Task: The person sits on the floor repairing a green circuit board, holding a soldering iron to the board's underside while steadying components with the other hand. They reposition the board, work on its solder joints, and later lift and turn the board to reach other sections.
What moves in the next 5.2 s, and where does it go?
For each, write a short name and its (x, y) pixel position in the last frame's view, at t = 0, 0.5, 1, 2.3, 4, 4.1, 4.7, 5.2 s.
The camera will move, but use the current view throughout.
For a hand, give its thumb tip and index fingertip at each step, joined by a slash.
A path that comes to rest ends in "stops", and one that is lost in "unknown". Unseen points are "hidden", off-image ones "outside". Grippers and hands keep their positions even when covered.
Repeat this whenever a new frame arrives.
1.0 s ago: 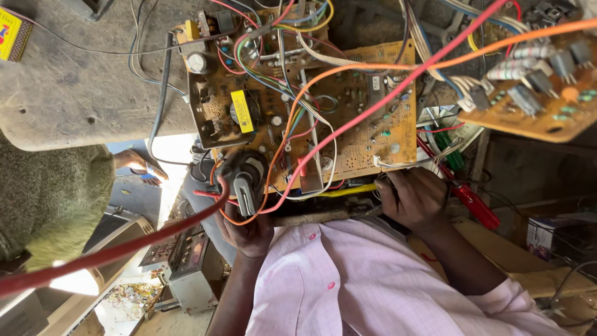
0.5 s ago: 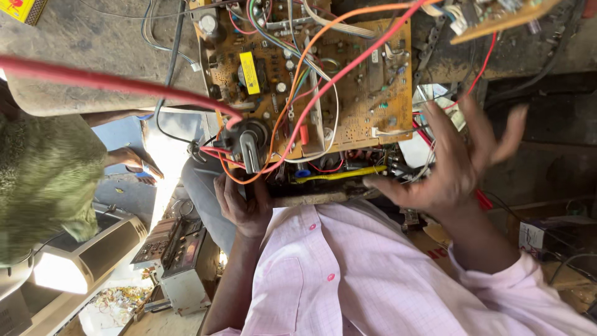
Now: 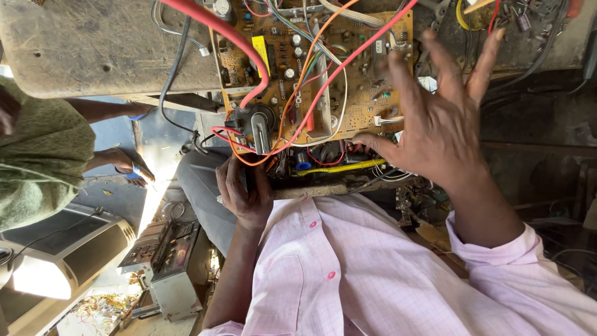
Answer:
large circuit board, brown top and green underside: (312, 73) (314, 74) (314, 73) (316, 64) (304, 44) (304, 49) (294, 54) (299, 57)
left hand: (255, 161)/(239, 153) (257, 162)/(239, 153) (256, 157)/(239, 145) (218, 133)/(218, 123) outside outside outside/(113, 9) outside/(133, 15)
right hand: (352, 136)/(397, 53) (368, 137)/(404, 72) (413, 124)/(420, 111) (421, 91)/(418, 89) (455, 64)/(449, 78) (450, 55)/(444, 72) (420, 58)/(416, 65) (419, 65)/(415, 63)

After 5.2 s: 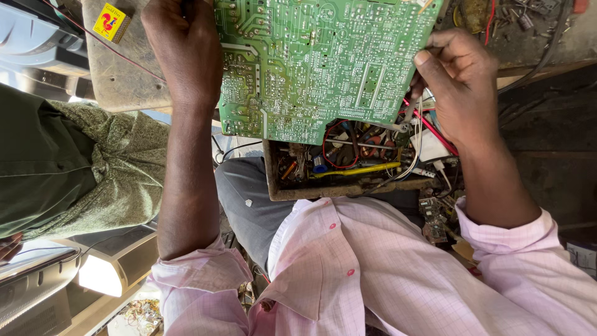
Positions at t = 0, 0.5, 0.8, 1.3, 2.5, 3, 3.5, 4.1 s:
large circuit board, brown top and green underside: (317, 58) (315, 56) (313, 55) (315, 55) (313, 60) (302, 69) (290, 79) (290, 79)
left hand: (196, 1)/(193, 32) outside outside (367, 34)/outside (385, 25)/(378, 10) unknown
right hand: (420, 54)/(416, 53) (393, 9)/(381, 2) (374, 9)/(364, 0) outside (361, 14)/(353, 1) unknown

